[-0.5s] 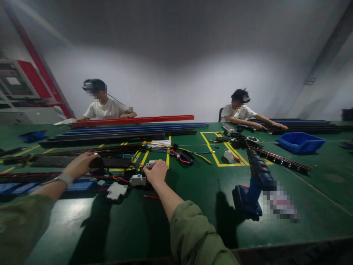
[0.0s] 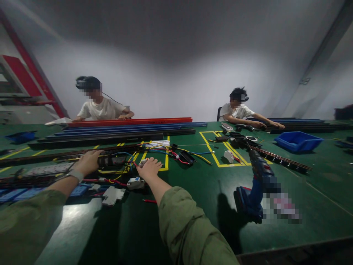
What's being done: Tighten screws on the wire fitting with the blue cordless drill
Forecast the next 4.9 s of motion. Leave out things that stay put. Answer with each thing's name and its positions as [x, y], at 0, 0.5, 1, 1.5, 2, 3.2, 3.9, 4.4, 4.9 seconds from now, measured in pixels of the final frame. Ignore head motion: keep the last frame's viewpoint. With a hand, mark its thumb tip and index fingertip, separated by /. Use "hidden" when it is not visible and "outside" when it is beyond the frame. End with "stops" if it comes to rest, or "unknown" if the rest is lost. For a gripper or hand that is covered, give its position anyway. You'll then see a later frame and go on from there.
small white circuit breaker: [229, 156] [229, 156] [229, 156] [228, 157] [202, 159] [199, 164] stops
black plastic fitting with wires: [185, 157] [185, 157] [187, 159] [186, 164] [188, 160] [191, 165] stops
white circuit breaker with red lead: [145, 163] [146, 170] [147, 177] stops

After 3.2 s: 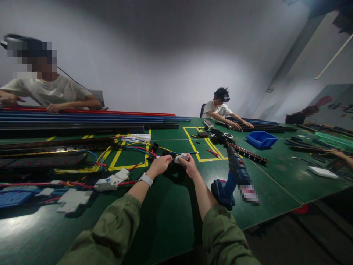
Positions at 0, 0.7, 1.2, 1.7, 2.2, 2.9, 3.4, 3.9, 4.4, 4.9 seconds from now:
left hand: [171, 158]/[172, 162] [171, 161]/[173, 163] [172, 161]/[174, 161] [172, 162]/[174, 163] [171, 160]/[173, 161] [171, 160]/[172, 163] [171, 159]/[172, 163] [175, 168]/[178, 158] [178, 165]/[175, 163] [179, 162]/[176, 160]
right hand: [181, 159]/[184, 156] [180, 158]/[182, 156] [179, 157]/[181, 155] [178, 159]/[182, 156] [178, 166]/[180, 161] [181, 166]/[180, 162] [179, 165]/[178, 161] [177, 164]/[179, 160] [178, 165]/[182, 162] [185, 170]/[190, 162]

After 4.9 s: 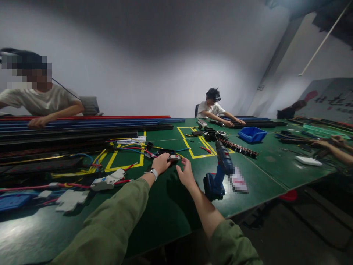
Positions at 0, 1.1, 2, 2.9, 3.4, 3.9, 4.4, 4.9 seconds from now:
blue cordless drill: [220, 173] [209, 174] [189, 179] stops
right hand: [178, 166]/[182, 158] [203, 166]/[203, 166] [181, 174]/[182, 171] stops

